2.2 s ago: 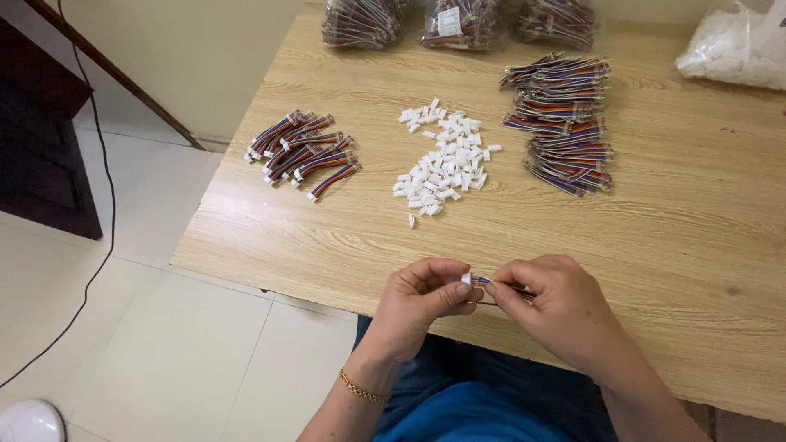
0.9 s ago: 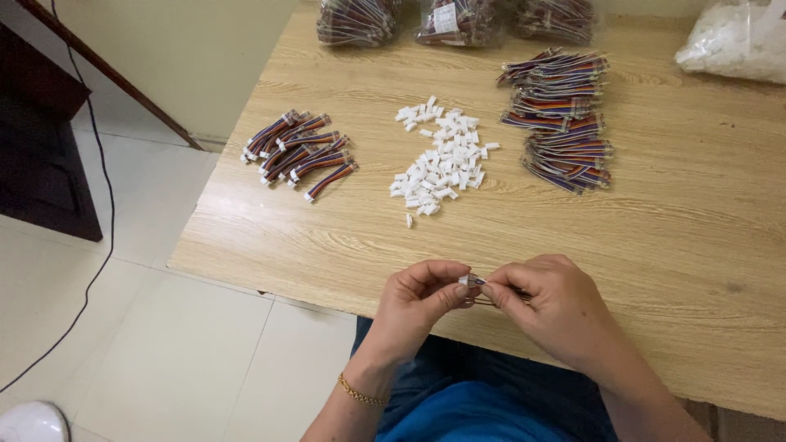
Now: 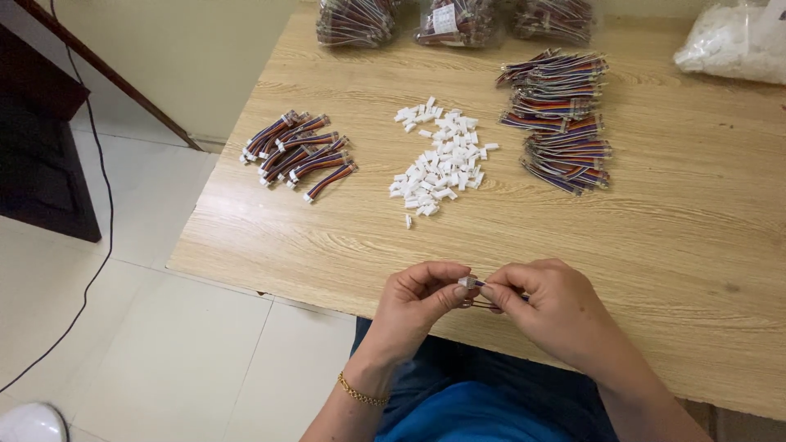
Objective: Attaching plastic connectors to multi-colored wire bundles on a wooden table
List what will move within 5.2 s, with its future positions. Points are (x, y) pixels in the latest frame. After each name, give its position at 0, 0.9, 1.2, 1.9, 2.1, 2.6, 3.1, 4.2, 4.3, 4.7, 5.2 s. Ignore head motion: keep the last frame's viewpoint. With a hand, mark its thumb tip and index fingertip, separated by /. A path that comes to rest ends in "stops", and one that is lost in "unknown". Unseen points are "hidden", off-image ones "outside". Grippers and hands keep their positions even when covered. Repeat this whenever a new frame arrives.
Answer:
right hand: (487, 288)/(488, 300) (486, 290)/(490, 292) (489, 287)/(494, 293) (488, 287)/(497, 292) (488, 288)/(494, 294) (491, 292)/(496, 296) (488, 288)/(490, 288) stops

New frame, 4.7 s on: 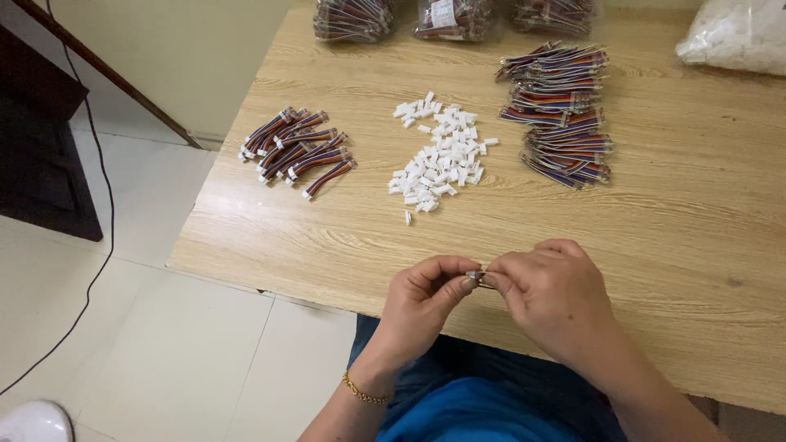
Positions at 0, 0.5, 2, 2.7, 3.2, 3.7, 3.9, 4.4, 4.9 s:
white plastic connector: (472, 275) (472, 272) (475, 273) (475, 267) (472, 273) (471, 269) (471, 273) (467, 262) (469, 245)
multi-colored wire bundle: (485, 280) (486, 281) (488, 282) (487, 276) (484, 277) (482, 274) (483, 280) (476, 266) (496, 253)
left hand: (474, 281)/(480, 270) (472, 277)/(477, 268) (476, 280)/(481, 267) (476, 273)/(478, 259) (473, 277)/(476, 262) (475, 273)/(477, 259) (474, 278)/(476, 264) (468, 265)/(471, 254) (458, 252)/(465, 250)
right hand: (488, 278)/(494, 276) (490, 278)/(494, 282) (488, 277)/(502, 280) (489, 270)/(496, 283) (485, 271)/(492, 282) (484, 272)/(491, 280) (483, 274)/(494, 286) (478, 264)/(483, 274) (512, 261)/(509, 273)

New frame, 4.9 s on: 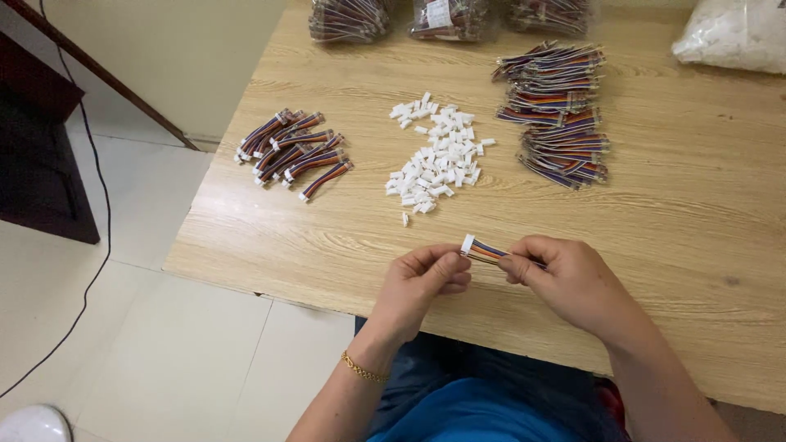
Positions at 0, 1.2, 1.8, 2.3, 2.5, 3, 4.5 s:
white plastic connector: (467, 246) (470, 264) (464, 265) (465, 263) (462, 264) (464, 265) (469, 266)
multi-colored wire bundle: (494, 254) (485, 267) stops
left hand: (455, 253)/(463, 251) (466, 263)/(464, 251) (458, 260)/(467, 252) (459, 264)/(463, 252) (458, 263)/(460, 250) (459, 264)/(463, 252) (465, 267)/(469, 254)
right hand: (510, 262)/(507, 274) (485, 275)/(490, 284) (481, 280)/(483, 284) (483, 290)/(485, 294) (485, 285)/(488, 286) (487, 276)/(490, 274) (490, 276)/(498, 280)

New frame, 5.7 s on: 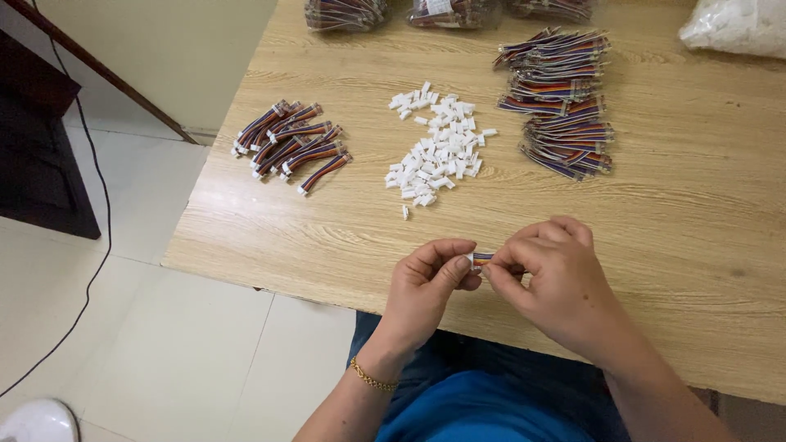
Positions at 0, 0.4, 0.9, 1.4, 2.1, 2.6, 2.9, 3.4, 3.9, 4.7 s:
white plastic connector: (470, 260) (469, 260) (466, 261) (468, 258) (467, 259) (470, 257) (469, 253) (471, 255) (470, 252) (443, 241)
multi-colored wire bundle: (485, 260) (486, 260) (483, 260) (483, 257) (481, 253) (482, 253) (484, 252) (485, 253) (483, 250) (486, 241)
left hand: (467, 261)/(473, 249) (463, 259)/(470, 247) (462, 262)/(466, 248) (464, 262)/(469, 248) (464, 262)/(467, 248) (468, 260)/(470, 249) (466, 257)/(466, 240) (472, 256)/(473, 239) (469, 257)/(468, 242) (435, 258)/(439, 247)
right hand: (489, 267)/(502, 275) (485, 273)/(496, 279) (490, 264)/(500, 278) (487, 267)/(493, 273) (480, 261)/(489, 266) (482, 262)/(489, 263) (490, 257)/(497, 272) (490, 258)/(498, 273) (485, 256)/(490, 267) (595, 125)/(604, 131)

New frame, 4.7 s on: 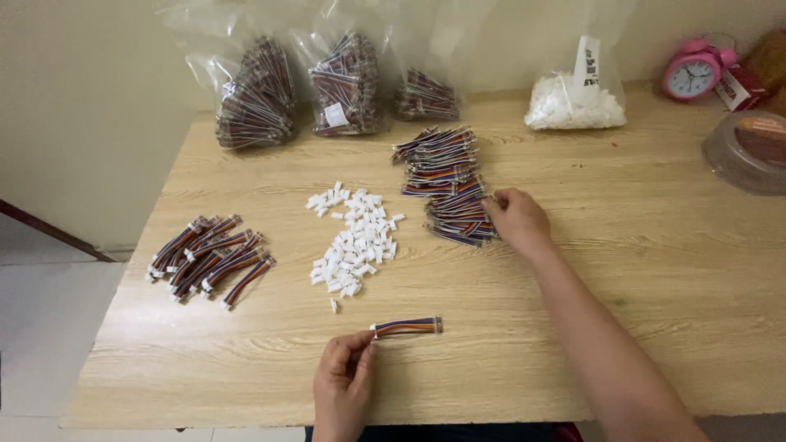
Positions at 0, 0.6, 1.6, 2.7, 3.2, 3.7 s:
multi-colored wire bundle: (408, 327) (406, 326) (376, 357) stops
multi-colored wire bundle: hidden (435, 188) (395, 328) (407, 345) (417, 333) (407, 364)
left hand: (371, 348)/(373, 336) (370, 351)/(375, 340) (395, 339)/(377, 308) (406, 355)/(418, 355) (394, 354)/(408, 354) (400, 361)/(398, 369)
right hand: (483, 199)/(493, 202) (446, 197)/(446, 189) (424, 308)/(413, 297) (419, 336)/(407, 315) (440, 314)/(430, 292) (418, 361)/(411, 354)

